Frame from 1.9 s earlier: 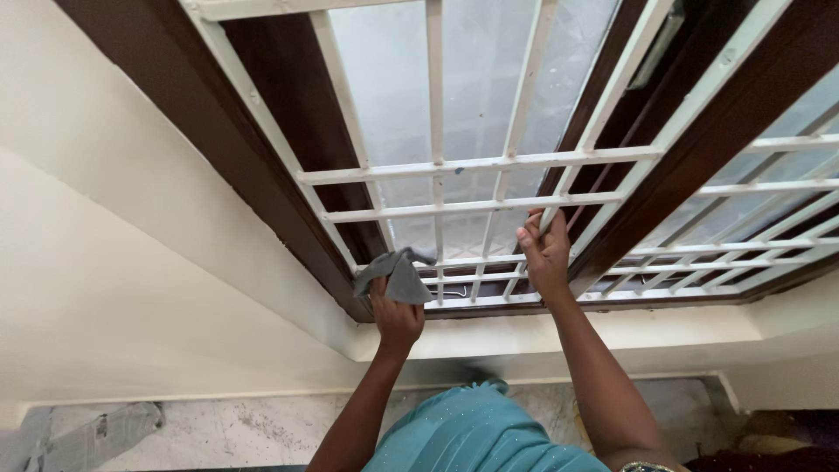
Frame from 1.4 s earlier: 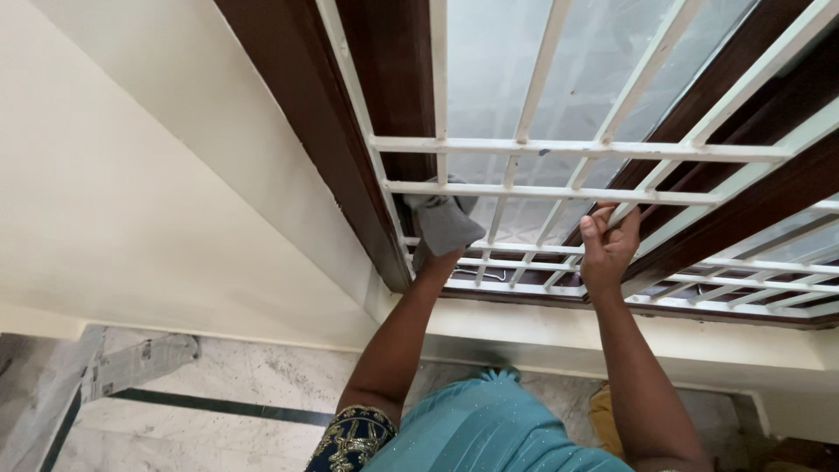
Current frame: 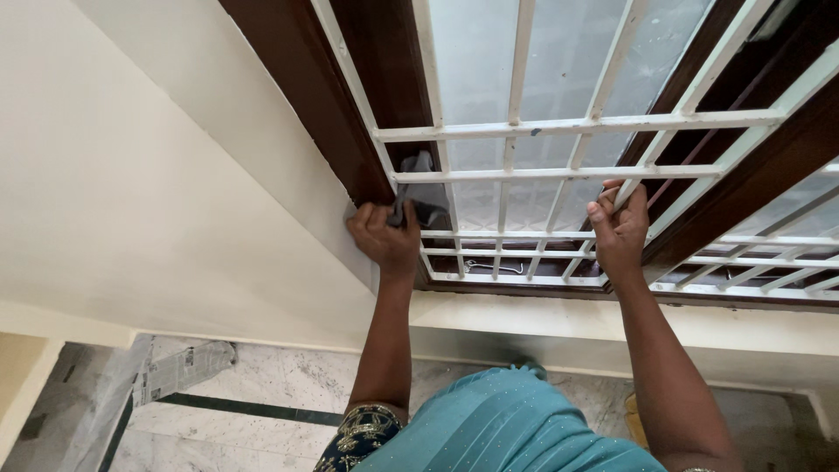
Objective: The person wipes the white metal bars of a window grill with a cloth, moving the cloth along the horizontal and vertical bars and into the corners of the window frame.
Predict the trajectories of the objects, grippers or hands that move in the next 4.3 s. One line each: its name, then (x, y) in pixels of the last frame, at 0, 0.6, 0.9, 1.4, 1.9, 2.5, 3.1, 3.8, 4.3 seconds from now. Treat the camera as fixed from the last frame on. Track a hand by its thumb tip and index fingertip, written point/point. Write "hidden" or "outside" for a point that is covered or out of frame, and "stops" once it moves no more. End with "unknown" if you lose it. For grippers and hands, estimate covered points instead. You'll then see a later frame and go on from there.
gray cloth: (419, 191) (443, 220) (446, 222) (455, 219) (451, 263) (480, 306) (470, 218) (478, 232) (542, 225)
left hand: (406, 199)/(384, 208) (442, 233)/(434, 216) (448, 219)/(432, 201) (456, 220)/(446, 200) (461, 284)/(465, 269) (451, 267)/(455, 267) (437, 154)/(466, 172) (440, 160)/(457, 171) (436, 160)/(451, 172)
right hand: (592, 206)/(608, 188) (589, 202)/(605, 187) (586, 207)/(603, 188) (584, 209)/(601, 193) (581, 210)/(599, 193) (524, 305)/(523, 319) (494, 196)/(487, 193) (464, 251)/(447, 237) (536, 231)/(561, 203)

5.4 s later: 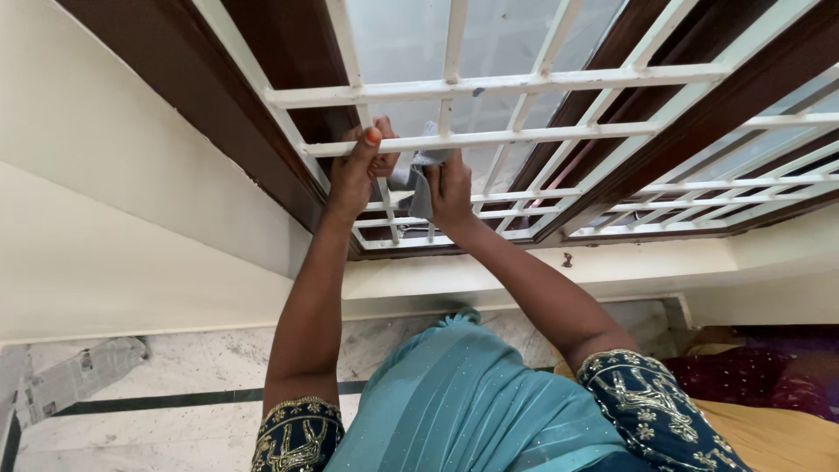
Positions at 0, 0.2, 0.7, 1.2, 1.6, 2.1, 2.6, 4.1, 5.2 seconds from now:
gray cloth: (419, 186) (426, 196) (383, 226) (485, 224) (458, 176) (538, 250) (541, 160) (524, 218) (530, 204)
left hand: (364, 130)/(376, 155) (382, 142)/(379, 161) (375, 149)/(372, 162) (369, 150)/(371, 164) (366, 142)/(363, 158) (365, 135)/(364, 156) (366, 141)/(362, 162) (359, 139)/(358, 156) (383, 128)/(382, 149)
right hand: (431, 158)/(432, 144) (434, 183)/(439, 172) (371, 236)/(360, 216) (465, 222)/(467, 201) (478, 158)/(475, 149) (529, 225)/(535, 212) (531, 166)/(593, 151) (480, 217)/(477, 198) (539, 213)/(606, 157)

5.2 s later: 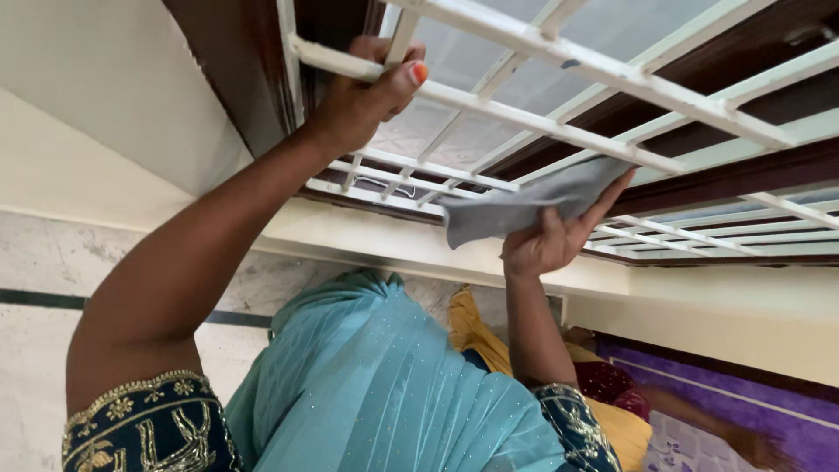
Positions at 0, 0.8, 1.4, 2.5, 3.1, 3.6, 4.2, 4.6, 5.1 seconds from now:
gray cloth: (535, 205) (505, 185) (471, 170) (411, 168) (408, 195) (393, 114) (387, 165) (443, 189) (392, 180)
left hand: (421, 67)/(406, 92) (432, 64)/(409, 84) (422, 78)/(409, 97) (413, 93)/(410, 110) (365, 126)/(340, 88) (404, 127)/(364, 36) (410, 130)/(368, 54) (415, 130)/(365, 62) (407, 121)/(369, 65)
right hand: (546, 218)/(624, 180) (554, 150)/(548, 150) (529, 128)/(557, 82) (449, 147)/(479, 117) (412, 186)/(440, 146) (365, 144)/(356, 148) (332, 171)/(328, 159) (435, 191)/(432, 189) (395, 193)/(385, 191)

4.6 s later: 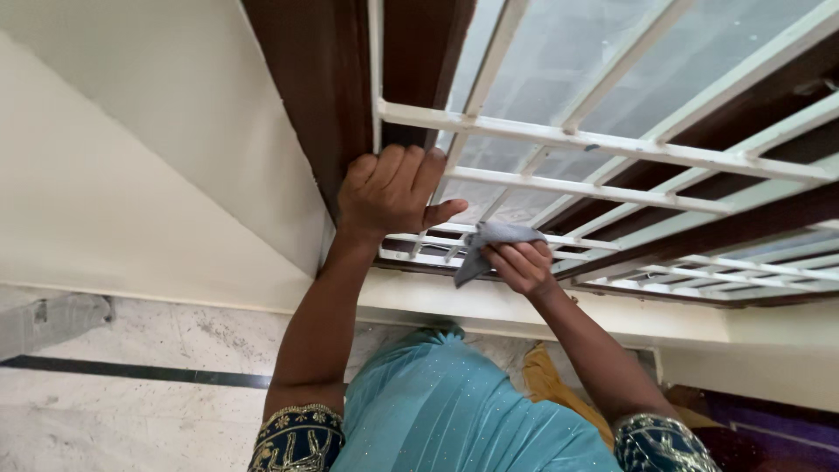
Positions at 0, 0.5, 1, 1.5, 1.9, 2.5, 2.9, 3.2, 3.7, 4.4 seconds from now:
gray cloth: (493, 244) (447, 239) (576, 249) (572, 243) (551, 257) (542, 241) (512, 228) (544, 241) (514, 236) (508, 244)
left hand: (469, 197)/(427, 153) (462, 191)/(429, 153) (458, 184)/(417, 164) (453, 184)/(418, 163) (454, 184)/(418, 168) (452, 174)/(417, 159) (459, 183)/(424, 164) stops
right hand: (486, 245)/(483, 245) (450, 250)/(441, 250) (544, 249)/(555, 241) (575, 229)/(577, 220) (532, 251)/(542, 238) (536, 205)/(534, 215) (537, 210)/(535, 203) (562, 195)/(548, 194) (505, 235)/(533, 218) (512, 245)/(519, 220)

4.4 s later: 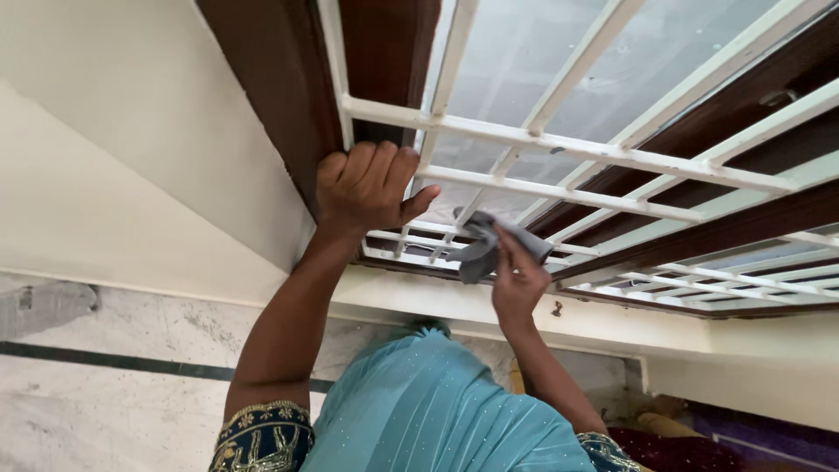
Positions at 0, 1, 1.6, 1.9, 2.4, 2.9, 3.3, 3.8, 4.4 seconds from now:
gray cloth: (493, 244) (459, 217) (459, 237) (449, 172) (464, 243) (422, 239) (448, 255) (433, 244) (564, 271)
left hand: (438, 179)/(402, 160) (442, 195)/(398, 171) (444, 220)/(403, 177) (446, 221)/(405, 168) (450, 217)/(405, 163) (442, 208)/(406, 161) (446, 218)/(401, 173) (449, 201)/(414, 163) (439, 197)/(400, 165)
right hand: (497, 245)/(504, 219) (479, 180)/(468, 191) (449, 266)/(467, 240) (423, 192)/(422, 164) (434, 266)/(430, 240) (386, 243)/(375, 231) (422, 244)/(419, 248) (403, 249)/(396, 251) (560, 270)/(570, 266)

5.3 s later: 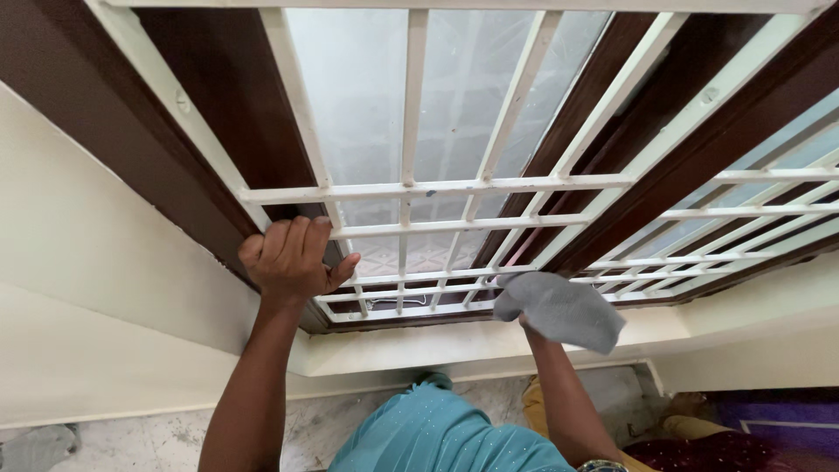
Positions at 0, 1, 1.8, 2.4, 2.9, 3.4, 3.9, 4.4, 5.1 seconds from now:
gray cloth: (561, 309) (485, 248) (463, 278) (465, 248) (462, 285) (395, 277) (385, 254) (365, 307) (389, 292)
left hand: (354, 247)/(320, 231) (351, 247)/(315, 230) (353, 240)/(319, 229) (348, 239)/(320, 234) (347, 239)/(320, 230) (352, 243)/(324, 233) (360, 297)/(324, 223) (367, 287)/(324, 217) (363, 273)/(318, 218)
right hand: (519, 277)/(524, 267) (501, 239)/(507, 221) (438, 307)/(443, 283) (462, 244)/(494, 225) (451, 274)/(443, 267) (396, 252)/(393, 262) (335, 272)/(336, 239) (313, 321)/(310, 288) (341, 308)/(329, 305)

